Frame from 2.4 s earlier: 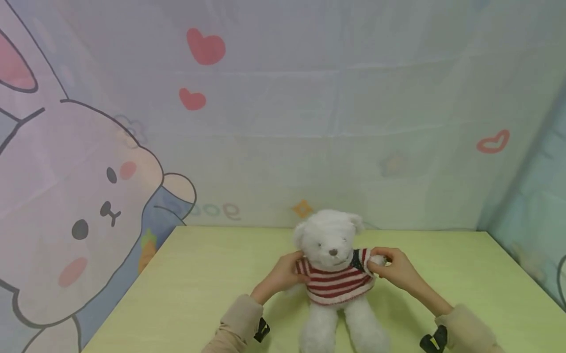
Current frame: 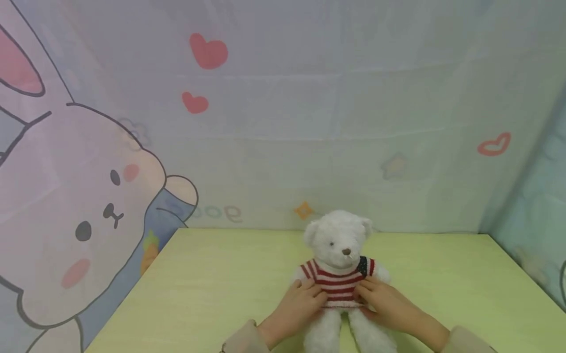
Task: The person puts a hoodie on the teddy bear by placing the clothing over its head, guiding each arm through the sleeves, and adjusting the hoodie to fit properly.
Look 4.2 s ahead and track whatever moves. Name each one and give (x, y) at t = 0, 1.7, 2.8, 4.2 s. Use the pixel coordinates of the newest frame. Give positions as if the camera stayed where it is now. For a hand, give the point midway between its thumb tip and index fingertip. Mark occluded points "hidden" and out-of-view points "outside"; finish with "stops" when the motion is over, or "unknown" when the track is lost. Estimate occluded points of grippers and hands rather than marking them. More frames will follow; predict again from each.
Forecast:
white teddy bear: (341, 284) (337, 281) (323, 253) (329, 251)
red and white striped sweater: (340, 285) (337, 279) (326, 244) (335, 256)
left hand: (319, 296) (309, 261) (301, 237) (315, 250)
right hand: (351, 297) (373, 251) (342, 238) (336, 271)

